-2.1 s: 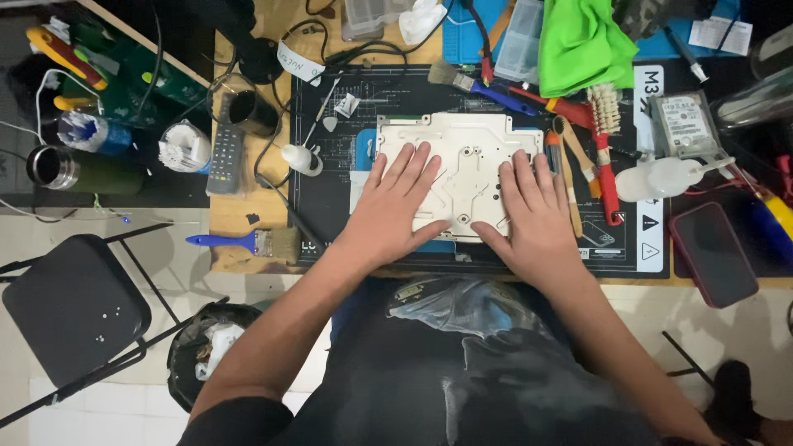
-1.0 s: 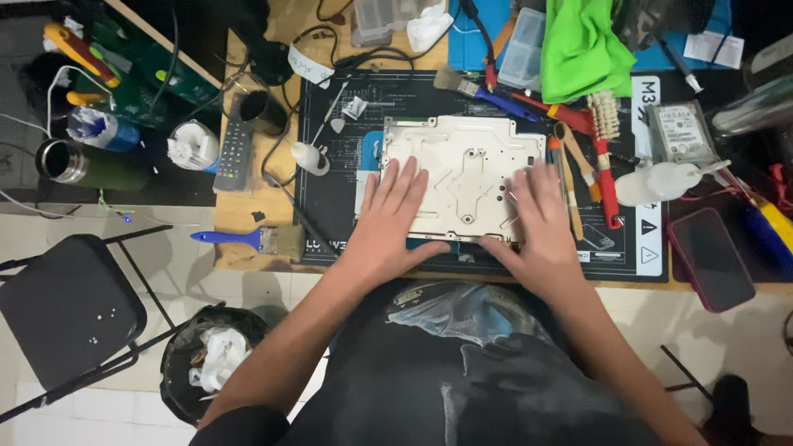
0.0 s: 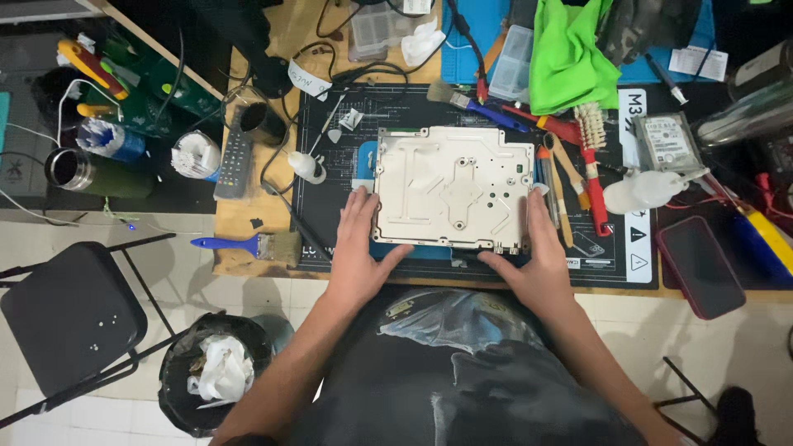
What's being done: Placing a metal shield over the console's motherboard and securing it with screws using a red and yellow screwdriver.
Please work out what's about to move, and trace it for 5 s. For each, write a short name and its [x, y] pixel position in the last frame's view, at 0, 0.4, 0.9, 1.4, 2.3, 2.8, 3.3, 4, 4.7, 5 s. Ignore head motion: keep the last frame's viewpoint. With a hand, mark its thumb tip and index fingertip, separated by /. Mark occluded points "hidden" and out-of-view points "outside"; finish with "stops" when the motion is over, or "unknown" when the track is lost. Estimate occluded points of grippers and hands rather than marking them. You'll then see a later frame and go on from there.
clear plastic compartment screw box: [513, 63] [513, 63] [513, 63] [526, 65] [454, 62] [441, 70] [436, 74] [439, 76] [452, 70] [453, 70]
bright green cloth: [572, 58] [572, 58] [572, 58] [591, 37] [559, 31] stops
left hand: [408, 244]/[375, 195] [410, 245]/[377, 198] [437, 218]/[419, 183] [503, 99]/[497, 73] [430, 84]/[408, 55] [438, 97]/[405, 53] [423, 116]/[408, 75] [417, 117]/[402, 76] [411, 120]/[407, 70] [419, 111]/[418, 79]
right hand: [481, 253]/[534, 191] [485, 253]/[531, 192] [515, 125]/[523, 114] [539, 91]/[564, 60] [475, 97]/[472, 64] [445, 104]/[442, 92] [444, 110]/[452, 106] [453, 7]/outside [466, 10]/outside [484, 27]/[482, 14]

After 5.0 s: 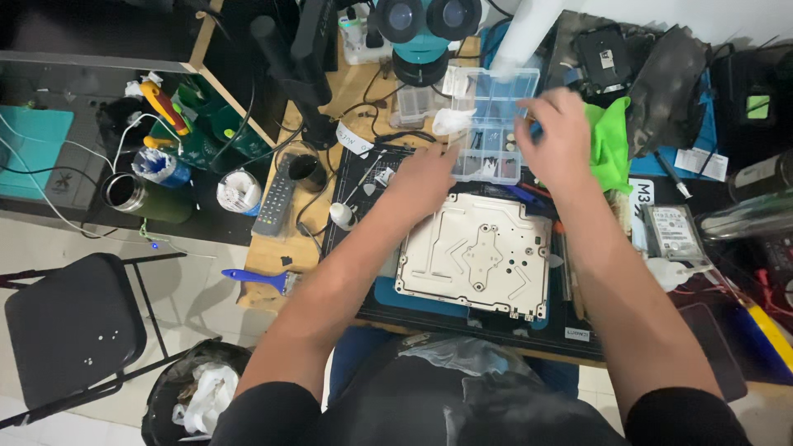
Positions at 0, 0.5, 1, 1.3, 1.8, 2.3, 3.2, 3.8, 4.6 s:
red and yellow screwdriver: [591, 212] [591, 212] [554, 194] [569, 177] [515, 238] [581, 152] [568, 128] [586, 166] [563, 237]
left hand: [452, 177]/[454, 149] [433, 247]/[437, 228] [439, 264]/[449, 249] [442, 258]/[450, 244] [465, 210]/[468, 198] [451, 218]/[450, 205] [460, 208]/[458, 192] [486, 169]/[502, 163] [475, 257]/[476, 252]
right hand: [519, 116]/[519, 106] [563, 204]/[566, 190] [556, 202]/[561, 195] [557, 182]/[566, 166] [505, 255]/[497, 224] [581, 147]/[602, 138] [572, 122]/[591, 112] [605, 159]/[615, 153] [576, 234]/[590, 222]

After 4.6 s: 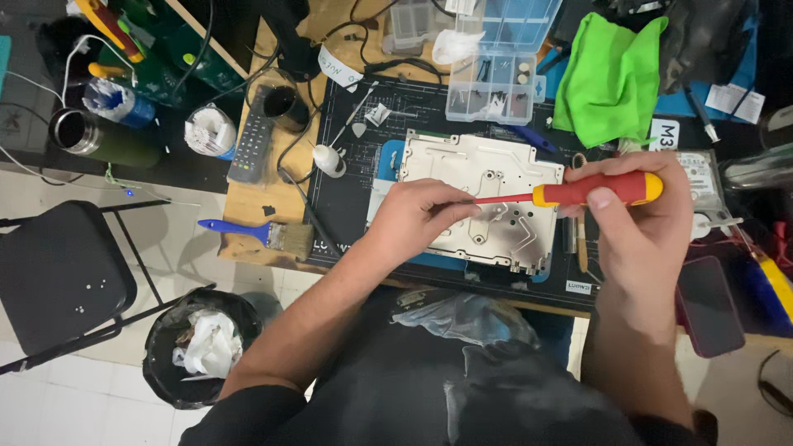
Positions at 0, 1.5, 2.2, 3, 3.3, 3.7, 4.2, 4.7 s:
red and yellow screwdriver: [582, 191] [586, 193] [579, 204] [579, 169] [491, 126] [443, 138] [440, 166] [417, 180]
left hand: [476, 211]/[477, 205] [472, 209]/[470, 206] [460, 217]/[466, 165] [379, 212]/[395, 210] [367, 209]/[382, 207] [352, 211]/[370, 206] [359, 203]/[351, 197] [334, 191]/[342, 206]
right hand: [596, 187]/[613, 173] [594, 185]/[615, 175] [582, 217]/[596, 189] [577, 173]/[591, 151] [491, 135]/[500, 104] [439, 144]/[441, 119] [437, 176]/[436, 153] [412, 196]/[410, 173]

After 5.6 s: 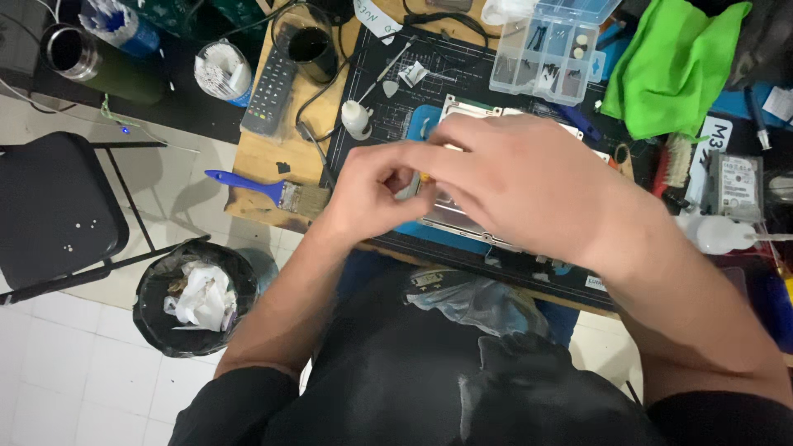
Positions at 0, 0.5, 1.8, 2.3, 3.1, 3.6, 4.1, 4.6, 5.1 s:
red and yellow screwdriver: [426, 177] [425, 169] [429, 172] [433, 170] [429, 173] [526, 156] [549, 162] [552, 166] [600, 185]
left hand: [427, 184]/[437, 170] [438, 178]/[394, 187] [437, 187]/[404, 191] [439, 195]/[433, 161] [431, 192]/[430, 147] [383, 169]/[414, 120] [412, 178]/[443, 128] [423, 177]/[455, 134] [426, 172]/[445, 123]
right hand: [442, 178]/[405, 160] [454, 183]/[432, 161] [436, 197]/[438, 158] [439, 184]/[484, 177] [448, 165]/[473, 176] [528, 170]/[550, 127] [555, 175]/[579, 134] [557, 176]/[583, 137] [606, 198]/[635, 159]

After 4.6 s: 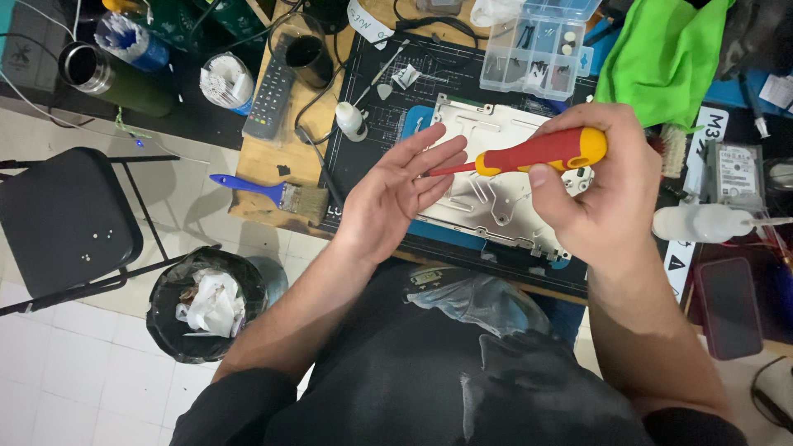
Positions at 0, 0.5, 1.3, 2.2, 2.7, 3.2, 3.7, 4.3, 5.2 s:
red and yellow screwdriver: [530, 154] [577, 170] [617, 231] [615, 246] [597, 258] [582, 253] [573, 259] [563, 252] [572, 255]
left hand: [411, 172]/[442, 130] [411, 166]/[430, 120] [463, 210]/[471, 200] [480, 222]/[491, 212] [514, 239]/[524, 224] [571, 269]/[619, 181] [581, 266]/[637, 192] [579, 271]/[612, 195] [563, 270]/[583, 247]
right hand: [536, 163]/[559, 125] [583, 182]/[610, 143] [615, 242]/[634, 212] [608, 256]/[626, 228] [570, 262]/[602, 234] [612, 278]/[595, 247] [656, 288]/[601, 269] [637, 281]/[578, 227] [557, 289]/[647, 288]

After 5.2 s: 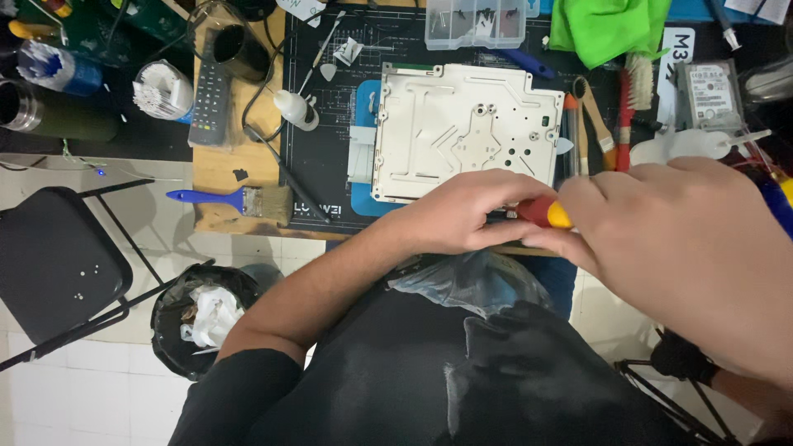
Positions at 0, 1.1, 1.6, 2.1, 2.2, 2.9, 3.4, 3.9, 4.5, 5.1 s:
red and yellow screwdriver: [543, 212] [534, 217] [543, 218] [547, 225] [542, 225] [548, 219] [545, 212] [538, 220] [619, 7] outside
left hand: [535, 229]/[554, 201] [527, 235]/[544, 208] [536, 233]/[522, 224] [538, 236]/[550, 225] [532, 239]/[553, 215] [539, 236]/[553, 219] [543, 232]/[554, 215] [541, 236]/[538, 226] [466, 167]/[455, 111] [458, 177]/[458, 155]
right hand: [533, 249]/[622, 233] [549, 253]/[527, 180] [548, 263]/[556, 185] [557, 267]/[624, 245] [564, 271]/[531, 191] [536, 257]/[635, 250] [543, 259]/[648, 253] [558, 264]/[564, 203] [625, 21]/outside outside

